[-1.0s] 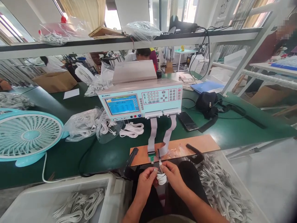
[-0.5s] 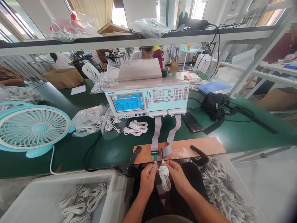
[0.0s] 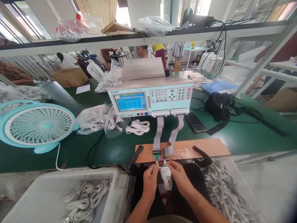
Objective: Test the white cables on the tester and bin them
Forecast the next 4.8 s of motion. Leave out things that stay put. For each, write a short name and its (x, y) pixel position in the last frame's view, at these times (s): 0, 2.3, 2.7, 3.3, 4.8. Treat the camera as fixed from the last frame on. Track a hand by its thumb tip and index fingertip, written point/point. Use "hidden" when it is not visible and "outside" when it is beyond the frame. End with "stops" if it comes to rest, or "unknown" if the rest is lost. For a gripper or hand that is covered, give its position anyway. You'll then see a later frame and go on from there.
coiled white cable: (166, 177) (166, 177) (165, 177) (206, 197) hidden
coiled white cable: hidden (71, 215) (159, 187) hidden (168, 221)
coiled white cable: hidden outside (159, 201) hidden (161, 222)
left hand: (158, 164)/(160, 173) (72, 197)/(73, 191) (162, 166)/(161, 168) unknown
right hand: (166, 163)/(164, 167) (165, 164)/(164, 168) (164, 163)/(166, 168) (204, 181)/(205, 185) (172, 209)/(173, 207)

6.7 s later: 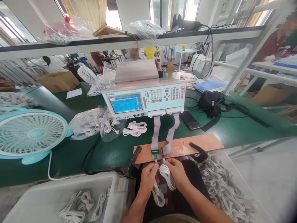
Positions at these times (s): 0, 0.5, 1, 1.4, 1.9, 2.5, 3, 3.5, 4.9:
coiled white cable: (167, 176) (167, 176) (167, 177) (167, 177) (166, 177) (168, 176) (167, 176) (167, 177) (191, 186)
coiled white cable: (158, 194) (161, 191) (164, 194) (159, 188) (159, 188) (163, 193) (162, 194) (161, 192) (192, 204)
left hand: (158, 164)/(159, 172) (158, 163)/(159, 171) (157, 163)/(160, 170) (157, 161)/(160, 166) (158, 162)/(160, 166) (158, 162)/(160, 168) (159, 162)/(161, 168) (158, 162)/(160, 168) (196, 195)/(190, 191)
right hand: (163, 161)/(166, 166) (164, 160)/(166, 166) (164, 161)/(162, 166) (164, 161)/(162, 166) (164, 163)/(165, 169) (165, 163)/(164, 169) (164, 162)/(163, 168) (164, 160)/(162, 167) (194, 177)/(190, 172)

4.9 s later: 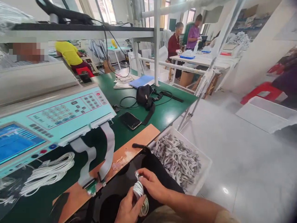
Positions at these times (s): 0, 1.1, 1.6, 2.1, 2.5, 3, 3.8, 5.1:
coiled white cable: (144, 208) hidden hidden (149, 184) (143, 203) outside outside (107, 206)
left hand: (145, 196)/(142, 194) (163, 163)/(161, 165) unknown
right hand: (139, 180)/(136, 177) (170, 149)/(171, 149) unknown

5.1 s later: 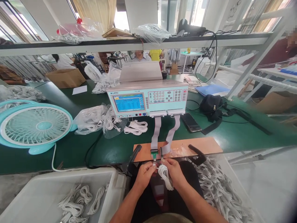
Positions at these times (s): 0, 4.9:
right hand: (162, 159)/(161, 164) (164, 173)/(166, 176)

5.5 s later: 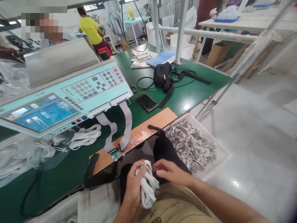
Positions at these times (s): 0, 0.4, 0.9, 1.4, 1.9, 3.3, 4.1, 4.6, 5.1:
coiled white cable: (151, 178) (149, 179) (148, 171) (135, 195) (127, 171) (124, 170) (122, 168) (124, 167) (191, 146)
coiled white cable: (146, 192) (130, 204) (128, 210) (125, 217) (125, 193) (121, 190) (123, 186) (125, 184) (138, 182)
left hand: (147, 166)/(144, 166) (134, 180)/(136, 172) (145, 187)/(149, 181) (132, 177)/(137, 177) (121, 167)/(124, 163) (116, 163)/(120, 169) (112, 161)/(122, 163) (116, 162)/(122, 164) unknown
right hand: (161, 170)/(158, 166) (148, 172)/(144, 168) (147, 166)/(145, 161) (138, 189)/(135, 186) (125, 164)/(126, 167) (117, 160)/(121, 162) (117, 160)/(119, 163) (118, 160)/(125, 163) (187, 144)/(189, 147)

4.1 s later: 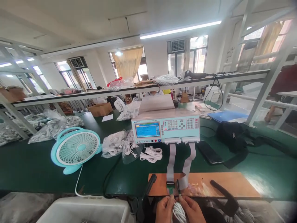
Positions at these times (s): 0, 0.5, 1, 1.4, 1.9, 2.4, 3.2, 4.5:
coiled white cable: (179, 212) (182, 214) outside hidden hidden hidden hidden hidden
coiled white cable: outside outside outside outside outside outside outside (182, 219)
right hand: (179, 198)/(175, 203) (180, 199)/(182, 209) outside outside outside outside (182, 208)/(183, 213) (179, 195)/(179, 202)

